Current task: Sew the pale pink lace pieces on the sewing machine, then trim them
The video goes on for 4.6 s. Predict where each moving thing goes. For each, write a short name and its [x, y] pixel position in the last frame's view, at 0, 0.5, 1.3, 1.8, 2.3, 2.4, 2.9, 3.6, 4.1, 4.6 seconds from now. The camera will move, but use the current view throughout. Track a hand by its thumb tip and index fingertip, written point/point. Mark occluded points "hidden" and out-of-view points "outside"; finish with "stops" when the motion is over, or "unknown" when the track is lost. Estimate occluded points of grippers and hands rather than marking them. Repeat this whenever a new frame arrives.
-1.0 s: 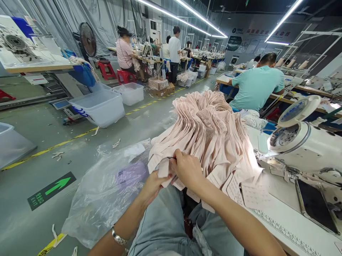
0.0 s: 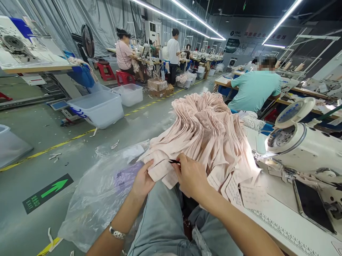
red-handled thread snips: [176, 161] [171, 162] [174, 161] [179, 162] [174, 163] [176, 163] [181, 167] [182, 164] [180, 165] [188, 180]
left hand: [158, 162]/[159, 154] [160, 163]/[163, 156] [159, 161]/[162, 153] [166, 162]/[167, 156] [162, 161]/[166, 154] [167, 165]/[171, 159] [161, 160]/[162, 152] [163, 164]/[165, 155] [173, 171]/[174, 163] [165, 160]/[166, 152]
right hand: [174, 163]/[178, 161] [173, 163]/[174, 162] [177, 163]/[178, 162] [179, 163]/[182, 161] [176, 164]/[178, 163] [176, 163]/[178, 162] [180, 169]/[184, 167] [182, 166]/[185, 165] [183, 166]/[183, 165] [187, 183]/[189, 180]

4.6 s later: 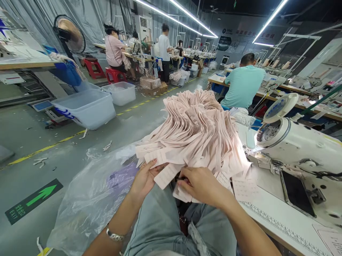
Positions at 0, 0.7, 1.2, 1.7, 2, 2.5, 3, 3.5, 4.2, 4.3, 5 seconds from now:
red-handled thread snips: [181, 178] [176, 166] [178, 160] [175, 163] [174, 162] [177, 164] [179, 164] [176, 163] [177, 167] [177, 166] [176, 163]
left hand: [158, 159]/[159, 151] [160, 164]/[164, 156] [173, 173]/[171, 165] [159, 161]/[161, 153] [175, 176]/[175, 170] [162, 159]/[165, 153] [170, 166]/[169, 165] [162, 161]/[163, 152] [160, 162]/[160, 152] [161, 163]/[161, 154] [171, 171]/[171, 162]
right hand: [180, 181]/[183, 178] [176, 168]/[180, 167] [177, 162]/[181, 161] [174, 165]/[178, 163] [175, 162]/[177, 161] [177, 166]/[180, 165] [178, 165]/[181, 164] [176, 165]/[179, 164] [176, 167]/[180, 166] [175, 167]/[179, 166] [175, 164]/[178, 164]

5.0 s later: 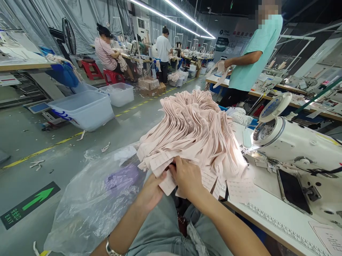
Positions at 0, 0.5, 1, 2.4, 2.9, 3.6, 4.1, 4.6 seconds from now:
red-handled thread snips: [174, 164] [176, 168] [173, 164] [181, 171] [180, 165] [189, 171] [202, 178] [200, 181]
left hand: [169, 171]/[169, 162] [153, 162]/[160, 154] [180, 184]/[179, 178] [158, 159]/[165, 155] [179, 180]/[181, 174] [171, 169]/[173, 165] [189, 180]/[189, 172] [186, 179]/[186, 166]
right hand: [173, 165]/[176, 164] [175, 168]/[179, 166] [173, 165]/[176, 164] [180, 170]/[183, 169] [179, 166]/[182, 167] [189, 170]/[192, 172] [200, 176]/[202, 176] [200, 179]/[203, 182]

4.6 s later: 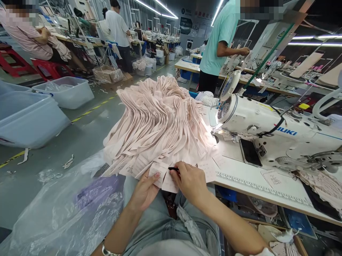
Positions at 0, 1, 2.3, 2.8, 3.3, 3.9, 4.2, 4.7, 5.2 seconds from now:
pile of pale pink fabric pieces: [158, 125] [159, 128] [159, 124] [148, 120] [156, 125] stops
red-handled thread snips: [175, 169] [186, 171] [195, 168] [197, 178] [196, 177] [193, 176] [201, 172] [195, 177] [188, 178]
left hand: [160, 172]/[161, 159] [166, 176]/[166, 169] [164, 170]/[165, 162] [125, 158]/[126, 154] [179, 180]/[174, 174] [167, 173]/[165, 165] [166, 178]/[166, 176] [170, 179]/[168, 179] [163, 178]/[162, 175]
right hand: [173, 168]/[177, 169] [181, 172]/[185, 170] [188, 169]/[192, 167] [191, 185]/[193, 173] [185, 198]/[180, 193] [184, 178]/[187, 176] [192, 174]/[194, 173] [189, 179]/[192, 178] [181, 181]/[184, 180]

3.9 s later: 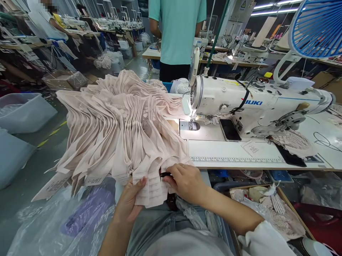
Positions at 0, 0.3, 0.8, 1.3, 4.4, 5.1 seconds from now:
red-handled thread snips: [167, 174] [178, 167] [175, 172] [167, 176] [230, 155] [230, 155]
left hand: [147, 176]/[147, 167] [148, 181]/[151, 177] [153, 181]/[154, 180] [145, 182]/[146, 178] [157, 245]/[143, 218] outside
right hand: [165, 177]/[169, 173] [175, 169]/[177, 167] [174, 174]/[177, 172] [165, 179]/[169, 176] [116, 188]/[120, 189] outside

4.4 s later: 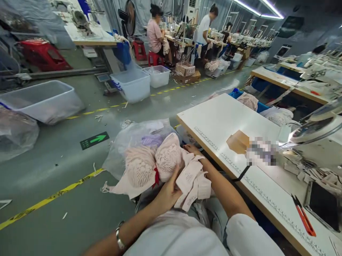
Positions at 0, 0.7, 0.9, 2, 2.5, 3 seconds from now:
bundle of pale pink lace bras: [159, 167] [157, 163] [157, 161] [159, 165] [172, 161] hidden
red fabric tie strip: [157, 176] [155, 183] [156, 173] [177, 194] [277, 172] [274, 177]
left hand: [189, 191]/[186, 171] [157, 172]/[158, 180] [155, 167]/[158, 163] [164, 201]/[166, 209] [172, 158]/[170, 158] unknown
right hand: [181, 142]/[181, 145] [156, 177]/[159, 178] [160, 167]/[163, 169] [183, 197]/[175, 191] [294, 172]/[293, 182] [279, 169]/[280, 160]

